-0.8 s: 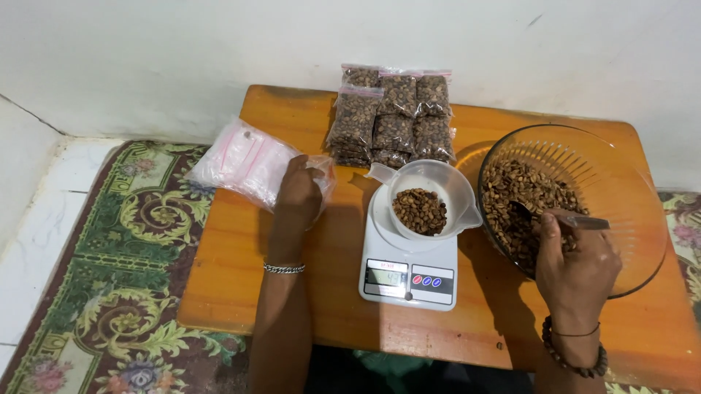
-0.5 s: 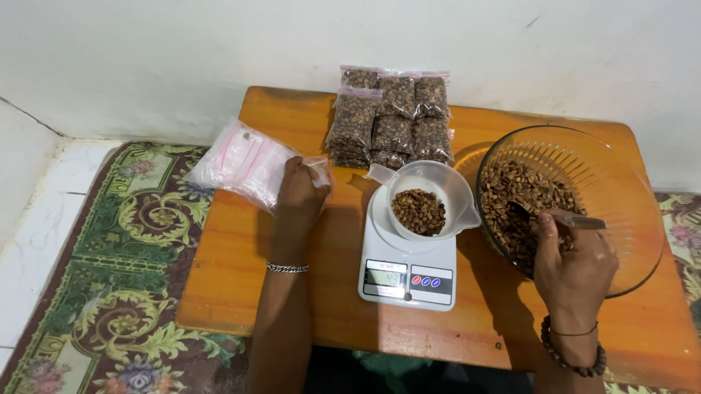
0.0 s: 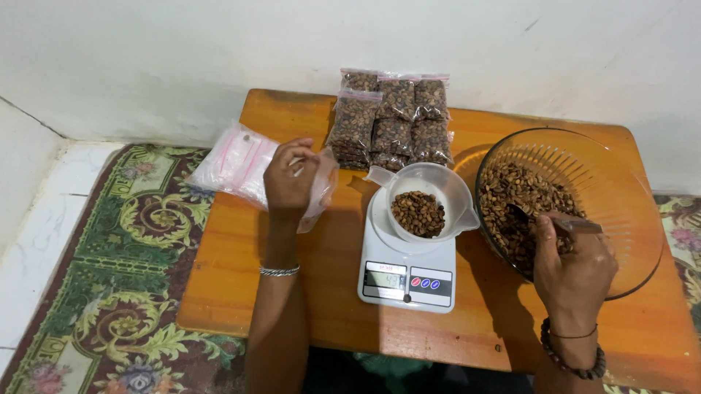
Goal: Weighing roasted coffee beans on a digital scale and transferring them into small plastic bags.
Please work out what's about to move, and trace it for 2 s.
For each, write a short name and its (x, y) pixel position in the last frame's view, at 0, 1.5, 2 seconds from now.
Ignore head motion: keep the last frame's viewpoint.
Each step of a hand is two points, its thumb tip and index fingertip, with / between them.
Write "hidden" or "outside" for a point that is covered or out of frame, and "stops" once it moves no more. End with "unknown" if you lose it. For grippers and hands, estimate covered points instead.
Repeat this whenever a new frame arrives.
small clear zip bag with pink seal: (318, 188) (438, 208) (425, 197)
metal spoon: (553, 221) (585, 223) hidden
left hand: (317, 162)/(315, 160) (289, 158)/(300, 156) (299, 157)/(302, 159)
right hand: (543, 221)/(550, 219) (478, 212)/(479, 241) (469, 205)/(461, 188)

